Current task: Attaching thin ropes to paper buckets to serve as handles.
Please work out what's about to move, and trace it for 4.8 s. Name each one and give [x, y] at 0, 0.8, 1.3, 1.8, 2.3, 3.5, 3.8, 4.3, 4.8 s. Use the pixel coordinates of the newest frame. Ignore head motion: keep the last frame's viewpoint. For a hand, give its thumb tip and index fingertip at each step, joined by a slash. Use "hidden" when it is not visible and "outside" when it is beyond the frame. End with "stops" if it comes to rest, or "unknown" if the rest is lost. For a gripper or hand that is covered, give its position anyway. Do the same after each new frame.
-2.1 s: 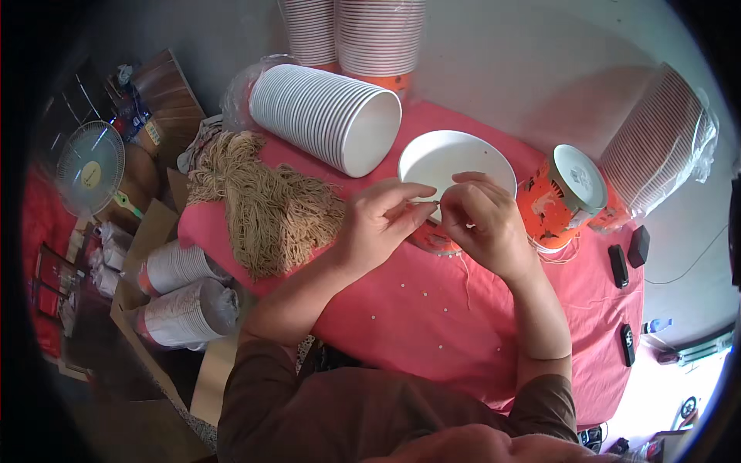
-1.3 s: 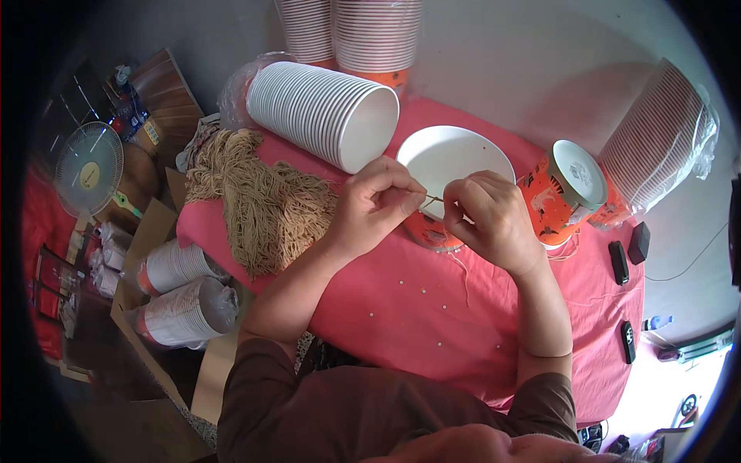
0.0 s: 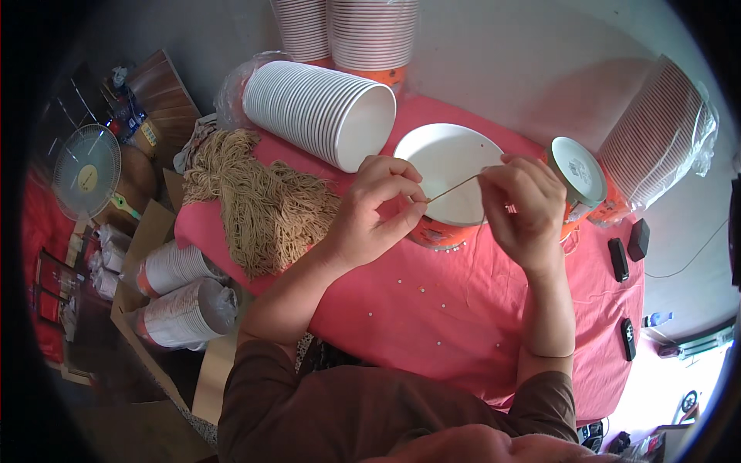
orange Halloween paper bucket: [448, 185] [455, 185] [450, 177] [460, 185] [460, 185] [460, 185] [460, 185] [461, 168] [488, 164]
thin tan rope: [469, 179] [497, 160] [481, 182] [470, 177] [484, 170] [443, 187] [438, 184] [450, 185] [463, 174]
left hand: [421, 208]/[417, 202] [412, 208]/[417, 199] [392, 167]/[389, 148] [454, 248]/[473, 233] [411, 211]/[418, 215] [413, 194]/[405, 183] [396, 182]/[394, 169] [423, 223]/[422, 213] [417, 222]/[425, 217]
right hand: [483, 183]/[489, 180] [515, 156]/[521, 160] [509, 201]/[506, 202] [475, 192]/[473, 188] [508, 151]/[511, 137] [488, 170]/[488, 165] [476, 182]/[476, 179] [478, 199]/[479, 196] [480, 212]/[480, 206]

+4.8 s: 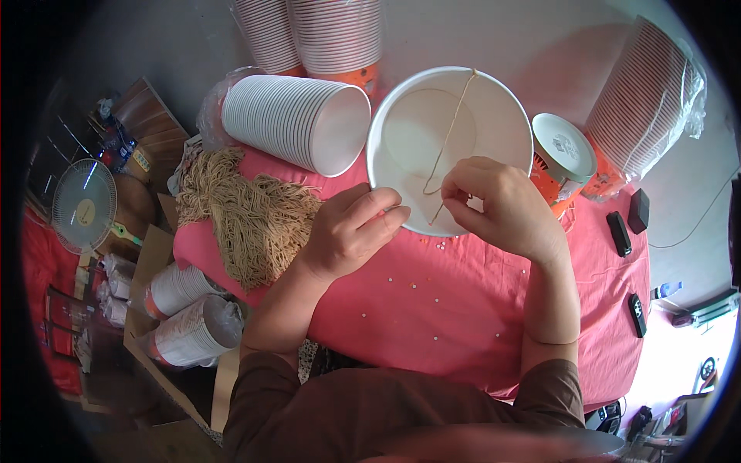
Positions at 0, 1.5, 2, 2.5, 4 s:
orange Halloween paper bucket: [447, 153] [433, 167] [432, 167] [423, 173] [422, 171]
left hand: [396, 219]/[402, 213] [406, 218]/[395, 208] [381, 199]/[382, 197] [366, 184]/[372, 178] [405, 214]/[405, 204]
right hand: [458, 202]/[457, 196] [421, 210]/[422, 201] [420, 215]/[425, 202] [427, 201]/[430, 196] [419, 203]/[405, 192]

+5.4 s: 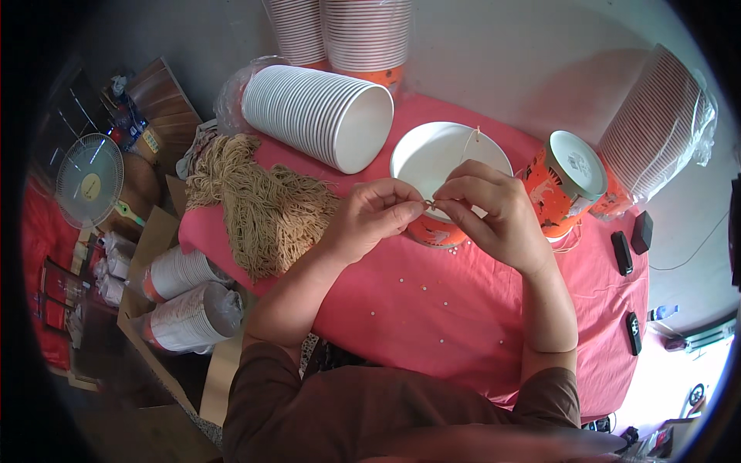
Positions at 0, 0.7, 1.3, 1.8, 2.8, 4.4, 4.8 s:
left hand: [416, 207]/[422, 205] [422, 216]/[425, 209] [419, 208]/[421, 201] [419, 212]/[419, 204] [405, 196]/[412, 200] [411, 198]/[411, 196] [411, 200]/[411, 198]
right hand: [447, 206]/[446, 199] [435, 210]/[436, 204] [436, 203]/[436, 205] [430, 208]/[438, 208] [431, 209]/[432, 198] [444, 204]/[451, 196] [452, 197]/[458, 188]

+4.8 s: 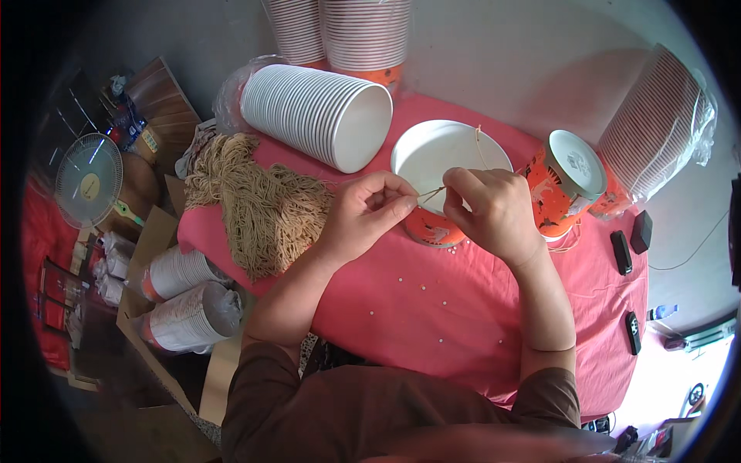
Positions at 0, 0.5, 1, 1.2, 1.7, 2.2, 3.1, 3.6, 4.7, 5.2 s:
orange Halloween paper bucket: [447, 178] [450, 173] [448, 176] [447, 180] [449, 184] [449, 184] [451, 185] [447, 185] [446, 204] [455, 234]
thin tan rope: [441, 189] [431, 202] [430, 193] [450, 181] [487, 158] [487, 160] [496, 153] [498, 152] [528, 156] [508, 137]
left hand: [410, 200]/[409, 197] [421, 207]/[420, 199] [414, 199]/[410, 193] [407, 195]/[405, 189] [408, 200]/[412, 193] [411, 202]/[415, 195] [391, 186]/[402, 174] [399, 189]/[402, 179] [422, 230]/[426, 213] [405, 238]/[404, 225]
right hand: [451, 196]/[456, 187] [439, 210]/[441, 203] [445, 199]/[446, 193] [463, 189]/[466, 183] [499, 163]/[502, 159] [497, 162]/[499, 160] [511, 156]/[512, 150] [510, 156]/[513, 150] [547, 148]/[545, 144] [515, 134]/[518, 132]

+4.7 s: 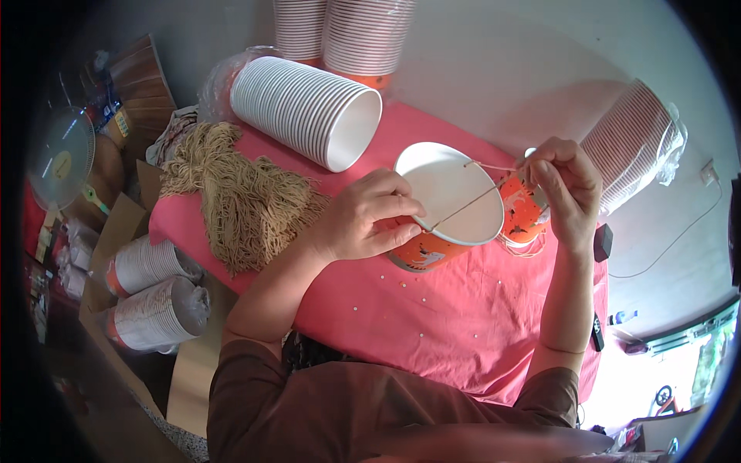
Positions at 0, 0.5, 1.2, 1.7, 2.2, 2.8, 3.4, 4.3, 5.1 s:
orange Halloween paper bucket: [445, 206] [460, 230] [501, 226] [456, 202] [453, 208] [453, 214] [458, 213] [453, 242] [450, 222]
thin tan rope: [518, 170] [511, 153] [508, 110] [491, 91] [474, 96] [496, 106] [503, 117] [482, 111] [508, 195]
left hand: [414, 229]/[419, 214] [402, 235]/[399, 224] [354, 153]/[379, 156] [353, 159]/[378, 126] [352, 152]/[379, 132] [368, 189]/[388, 171] [383, 200]/[396, 190] [383, 208]/[396, 212] [385, 183]/[390, 174]
right hand: [534, 165]/[533, 161] [512, 151]/[516, 150] [528, 95]/[503, 91] [528, 80]/[492, 74] [510, 81]/[474, 78] [518, 90]/[490, 87] [532, 100]/[502, 95] [522, 101]/[492, 91] [526, 232]/[523, 192]

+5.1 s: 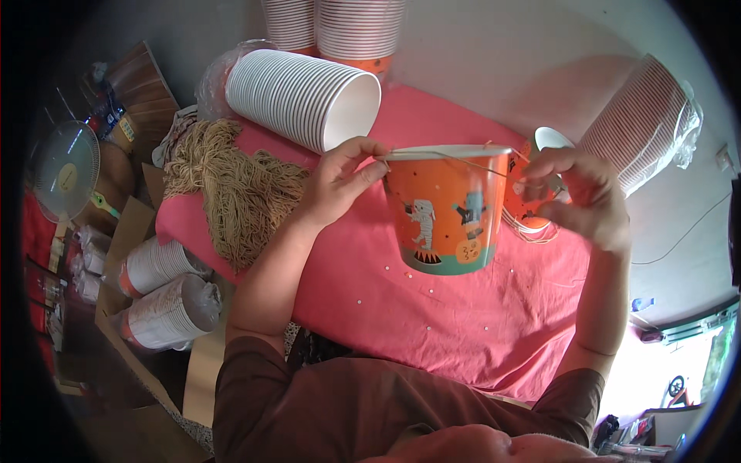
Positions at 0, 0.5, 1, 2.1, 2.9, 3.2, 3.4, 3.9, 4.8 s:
orange Halloween paper bucket: [447, 210] [441, 197] [574, 126] [540, 174] stops
thin tan rope: [509, 177] [471, 169] [563, 200] [535, 228] stops
orange Halloween paper bucket: [351, 112] [351, 112] [351, 112] [351, 112] [351, 112] [351, 112] [350, 109] [366, 118] [426, 150]
left hand: [382, 169]/[387, 159] [369, 150]/[382, 146] [377, 156]/[385, 151] [384, 165]/[391, 163] [326, 134]/[319, 131] [322, 134]/[315, 127] [325, 128]/[316, 123] [323, 135]/[316, 128] [416, 210]/[374, 116]
right hand: [534, 218]/[529, 173] [494, 247]/[483, 192] [649, 115]/[640, 105] [585, 163]/[579, 170] [444, 164]/[444, 136] [338, 139]/[341, 128] [326, 117]/[326, 133] [383, 136]/[384, 140] [430, 195]/[423, 176]

